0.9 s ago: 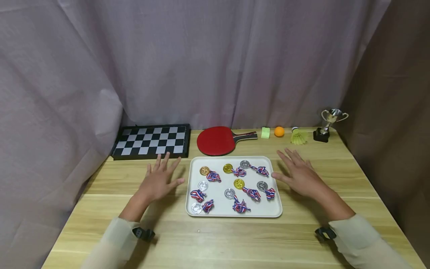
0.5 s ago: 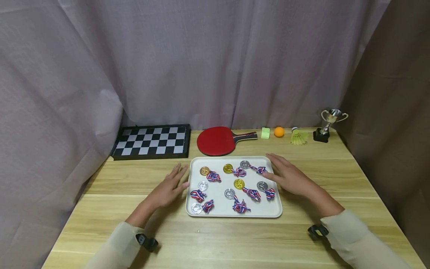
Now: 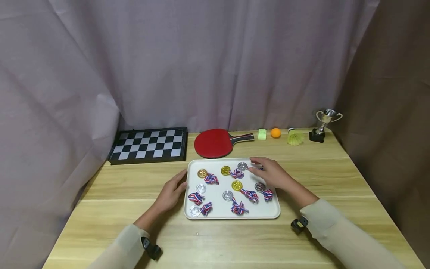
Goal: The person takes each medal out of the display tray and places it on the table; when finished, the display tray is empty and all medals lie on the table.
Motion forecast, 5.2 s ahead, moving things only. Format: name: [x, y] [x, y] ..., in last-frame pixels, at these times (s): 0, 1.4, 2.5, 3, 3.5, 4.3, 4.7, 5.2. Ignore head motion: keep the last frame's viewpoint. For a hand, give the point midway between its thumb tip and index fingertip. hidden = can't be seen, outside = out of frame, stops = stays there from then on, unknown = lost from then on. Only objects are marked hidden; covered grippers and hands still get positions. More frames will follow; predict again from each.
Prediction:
silver medal with striped ribbon: [243, 167] [244, 167] [275, 155] [274, 157] stops
right hand: [257, 163] [253, 165] [281, 152] [281, 154] [281, 155] [258, 153] [237, 162] [231, 168]

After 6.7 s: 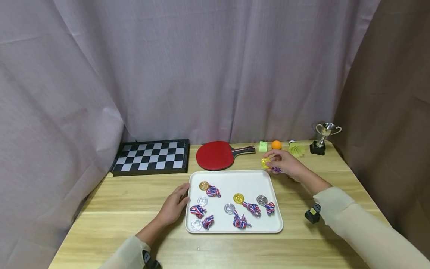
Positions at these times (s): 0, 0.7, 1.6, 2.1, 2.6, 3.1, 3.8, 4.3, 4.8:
gold medal with striped ribbon: [266, 163] [297, 164] stops
right hand: [271, 160] [303, 161] [302, 164] [303, 162] [299, 159] [271, 169] [244, 190] [243, 196] [244, 197]

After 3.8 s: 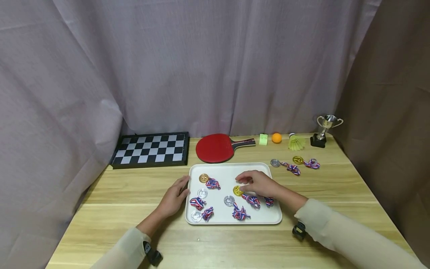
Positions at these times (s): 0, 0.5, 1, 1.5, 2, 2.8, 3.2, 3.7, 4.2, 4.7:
gold medal with striped ribbon: [238, 191] [238, 190] [239, 190] [238, 189] [246, 177] [282, 175] stops
right hand: [244, 184] [243, 189] [244, 190] [244, 186] [251, 173] [286, 173] [284, 175] [285, 174] [284, 171] [269, 180]

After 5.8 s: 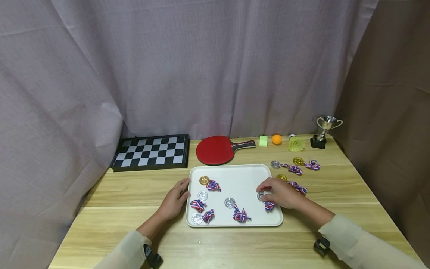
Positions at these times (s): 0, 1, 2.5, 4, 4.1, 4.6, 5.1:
silver medal with striped ribbon: [262, 197] [267, 196] [317, 178] [309, 182] stops
right hand: [264, 195] [267, 195] [319, 174] [310, 171] [307, 171] [268, 184] [237, 196]

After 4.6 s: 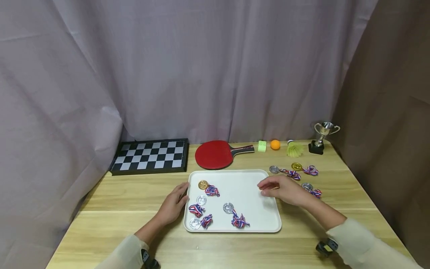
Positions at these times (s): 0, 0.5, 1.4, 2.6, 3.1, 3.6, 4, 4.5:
silver medal with striped ribbon: [228, 208] [228, 208] [229, 208] [246, 195] [279, 193] [286, 204] stops
right hand: [266, 188] [235, 200] [236, 207] [251, 192] [282, 189] [289, 201] stops

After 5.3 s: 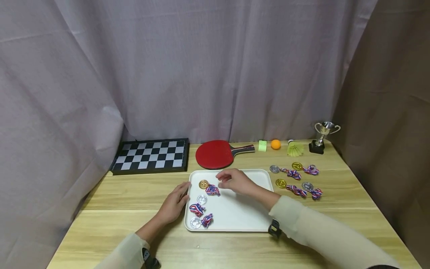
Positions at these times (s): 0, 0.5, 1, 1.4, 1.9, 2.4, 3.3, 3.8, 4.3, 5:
bronze medal with striped ribbon: [204, 185] [204, 185] [205, 183] [213, 179] [256, 183] [311, 200] [314, 207] [313, 209] [313, 209] hidden
right hand: [225, 181] [211, 183] [213, 183] [219, 180] [261, 180] [315, 196] [319, 204] [319, 204] [316, 195] [267, 191]

